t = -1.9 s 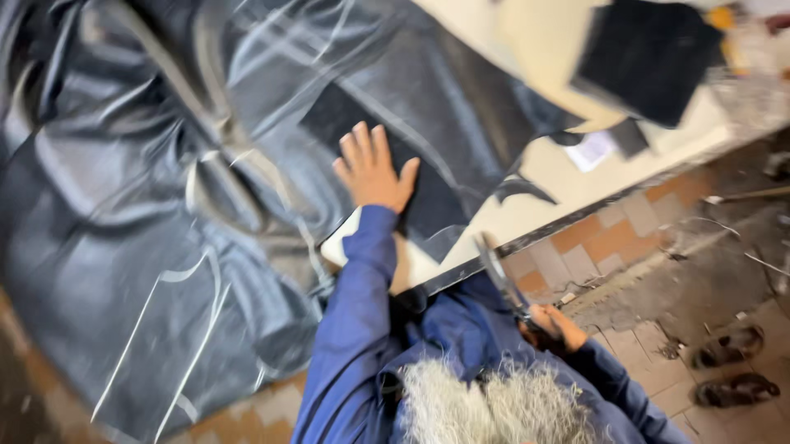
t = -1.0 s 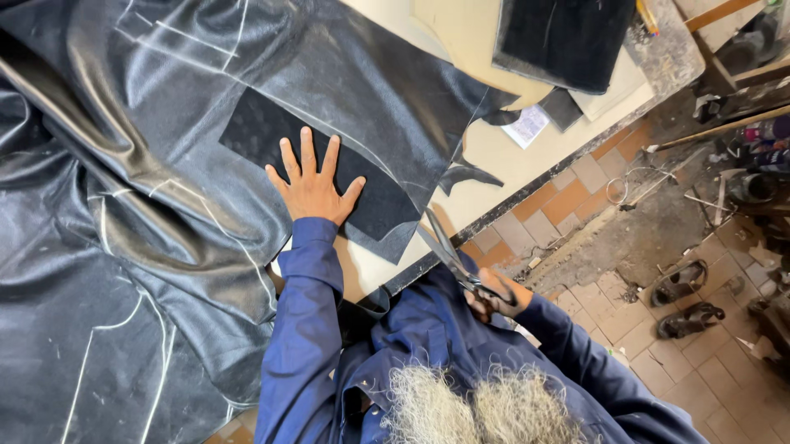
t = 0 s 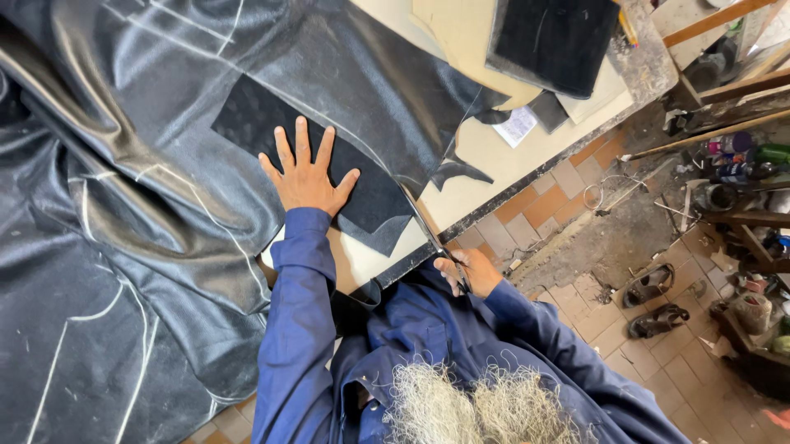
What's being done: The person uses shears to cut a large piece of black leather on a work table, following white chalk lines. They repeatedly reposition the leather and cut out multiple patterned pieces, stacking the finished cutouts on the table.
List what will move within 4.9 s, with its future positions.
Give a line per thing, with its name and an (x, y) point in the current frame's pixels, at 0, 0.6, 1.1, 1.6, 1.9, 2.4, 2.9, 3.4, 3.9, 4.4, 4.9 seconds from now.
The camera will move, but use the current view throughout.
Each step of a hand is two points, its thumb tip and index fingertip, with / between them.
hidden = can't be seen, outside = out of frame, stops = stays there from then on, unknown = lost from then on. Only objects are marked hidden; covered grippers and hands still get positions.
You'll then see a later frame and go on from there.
large black-handled metal shears: (438, 245) (430, 217) (414, 213) (418, 220) (427, 227) (416, 220) (409, 222) (396, 234) (389, 237) (368, 225) (343, 213)
left hand: (357, 172)/(330, 129) (359, 170)/(331, 125) (353, 182)/(319, 138) (363, 201)/(319, 160) (373, 213)/(328, 173) (381, 218)/(329, 178) (345, 190)/(310, 162) (311, 188)/(273, 164) (312, 195)/(274, 171) (310, 197)/(269, 175) (306, 197)/(267, 175)
right hand: (438, 260)/(447, 274) (433, 235)/(442, 247) (415, 226)/(426, 237) (413, 232)/(430, 246) (424, 247)/(450, 255) (409, 237)/(437, 244) (412, 248)/(441, 257) (389, 249)/(416, 259) (384, 259)/(410, 265) (358, 247)/(392, 255) (335, 232)/(372, 245)

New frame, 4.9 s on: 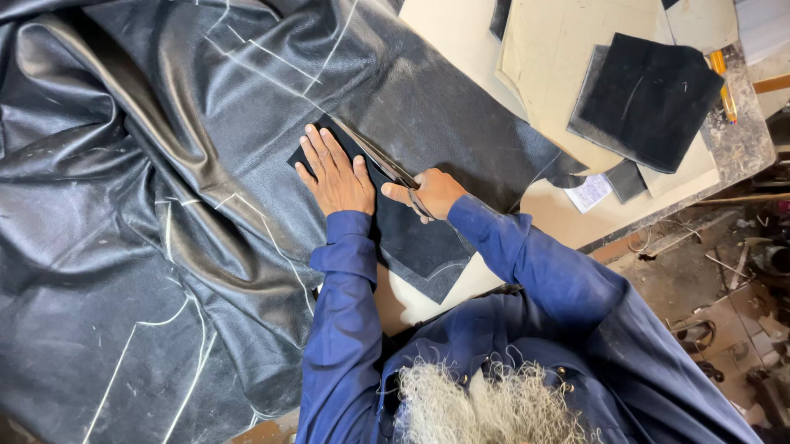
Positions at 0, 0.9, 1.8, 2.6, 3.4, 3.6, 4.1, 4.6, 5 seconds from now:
large black-handled metal shears: (395, 175) (389, 172) (357, 92) (334, 111) (322, 123) (324, 124) (395, 115) (504, 146) (504, 146)
long black leather pattern piece: (378, 200) (378, 200) (378, 200) (378, 200) (378, 200) (378, 200) (378, 200) (378, 200) (380, 219)
left hand: (358, 157)/(323, 130) (358, 161)/(325, 133) (350, 169)/(328, 152) (351, 180)/(330, 165) (352, 183)/(331, 172) (352, 184)/(332, 173) (352, 186)/(322, 165) (353, 183)/(314, 147) (339, 163)/(315, 138)
right hand: (385, 193)/(419, 212) (375, 188)/(410, 203) (366, 106)/(399, 96) (355, 123)/(381, 88) (347, 139)/(361, 104) (356, 139)/(352, 101) (420, 151)/(439, 120) (481, 262)/(479, 255) (458, 280)/(466, 271)

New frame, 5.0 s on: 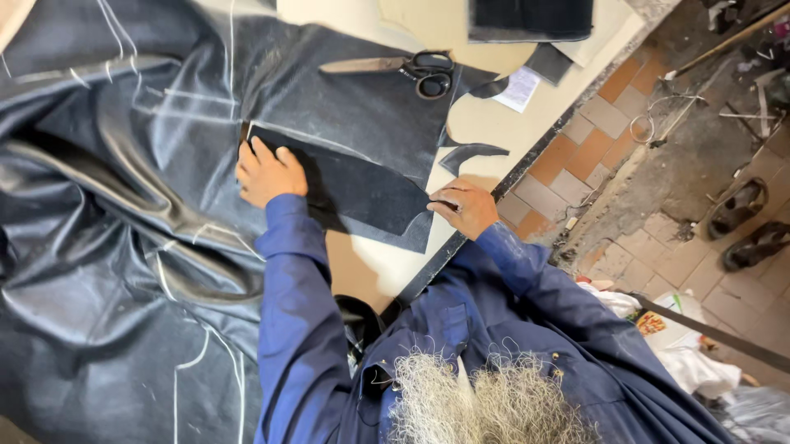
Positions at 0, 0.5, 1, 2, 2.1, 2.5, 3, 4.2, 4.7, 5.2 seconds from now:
large black-handled metal shears: (407, 67) (407, 67) (407, 67) (392, 64) (393, 68) (523, 182) (474, 200) (443, 181) (428, 187) (445, 189)
left hand: (283, 151)/(254, 139) (295, 147)/(259, 132) (321, 152)/(272, 129) (373, 216)/(328, 182) (372, 215)/(327, 181) (375, 216)/(329, 183) (375, 216)/(328, 183) (371, 213)/(325, 181) stops
right hand: (430, 208)/(434, 197) (427, 202)/(433, 196) (436, 197)/(438, 195) (415, 86)/(419, 67) (414, 90)/(424, 76) (538, 181)/(558, 189) (483, 203)/(506, 206) (459, 179)/(477, 163) (452, 189)/(463, 163) (474, 199)/(479, 166)

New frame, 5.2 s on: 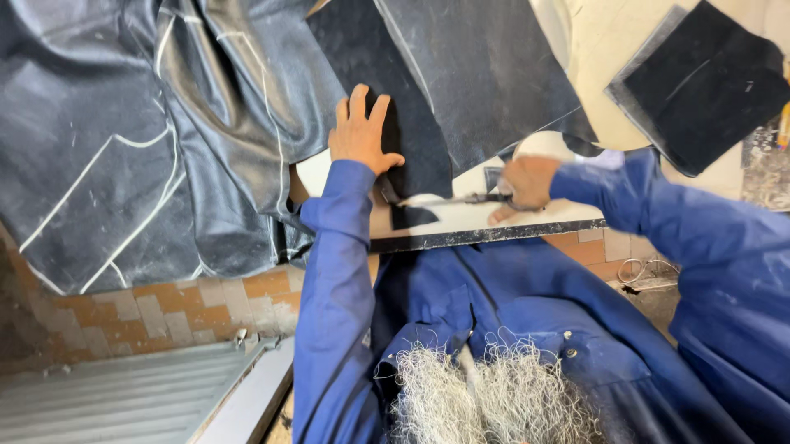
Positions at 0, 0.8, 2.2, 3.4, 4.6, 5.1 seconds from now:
large black-handled metal shears: (479, 199) (478, 234) (501, 230) (424, 235) (400, 191) (390, 161)
left hand: (396, 162)/(385, 97) (396, 194)/(391, 186) (382, 189)/(376, 179) (394, 208)/(395, 199) (384, 210)/(384, 203) (383, 214)/(383, 204)
right hand: (492, 225)/(519, 202) (489, 235)/(496, 263) (503, 252)/(536, 251) (425, 253)/(433, 270) (395, 200)/(403, 219) (385, 170)/(396, 195)

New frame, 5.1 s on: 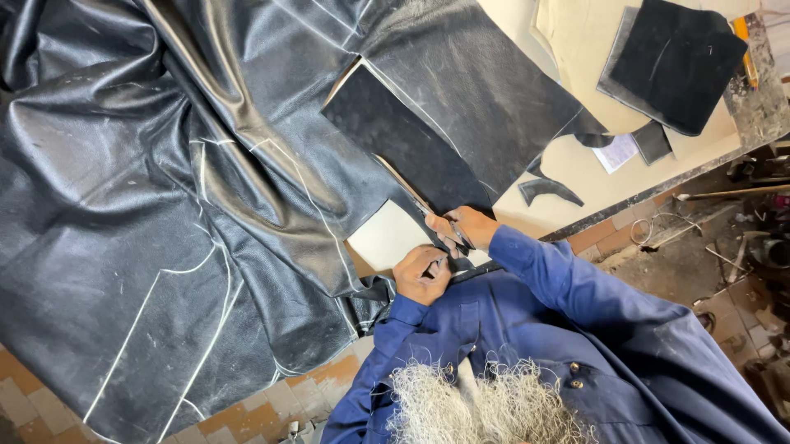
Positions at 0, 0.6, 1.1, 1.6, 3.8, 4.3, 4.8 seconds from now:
large black-handled metal shears: (431, 212) (414, 194) (401, 182) (397, 177) (550, 146) stops
long black leather pattern piece: (407, 142) (407, 142) (407, 142) (407, 142) hidden (551, 165) (593, 205)
right hand: (427, 221)/(441, 240) (409, 204)/(428, 220) (396, 194)/(418, 212) (388, 191)/(414, 206) (642, 248)/(659, 179) (645, 231)/(631, 220) (665, 207)/(660, 203)

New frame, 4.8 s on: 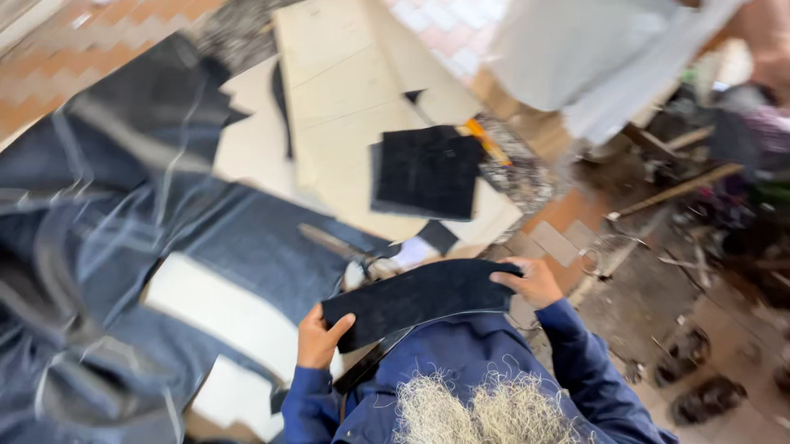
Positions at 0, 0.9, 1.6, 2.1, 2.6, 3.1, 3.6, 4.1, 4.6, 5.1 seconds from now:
large black-handled metal shears: (349, 255) (349, 255) (349, 255) (349, 255) (363, 258) (384, 196) (383, 199) (383, 199) (383, 199) hidden
large chalk-marked black leather hide: (86, 284) (86, 284) (86, 284) (86, 284) (65, 360) (94, 330) (89, 334) (87, 366) (88, 363) (95, 357)
long black leather pattern piece: (417, 300) (419, 232) (387, 105) (354, 66) stops
left hand: (349, 318)/(342, 306) (363, 222)/(351, 210) outside outside (242, 427)/(237, 426) (309, 343)/(301, 329) (282, 363)/(279, 358) (260, 442)/outside (189, 370)/(194, 384) (121, 339)/(101, 310)
right hand: (494, 278)/(494, 272) (480, 236)/(477, 230) (391, 86)/(390, 72) (344, 220)/(340, 201) (367, 291)/(373, 274) (378, 233)/(389, 221) (348, 280)/(335, 274) (368, 356)/(355, 356) (333, 299)/(332, 285) (236, 162)/(248, 145)

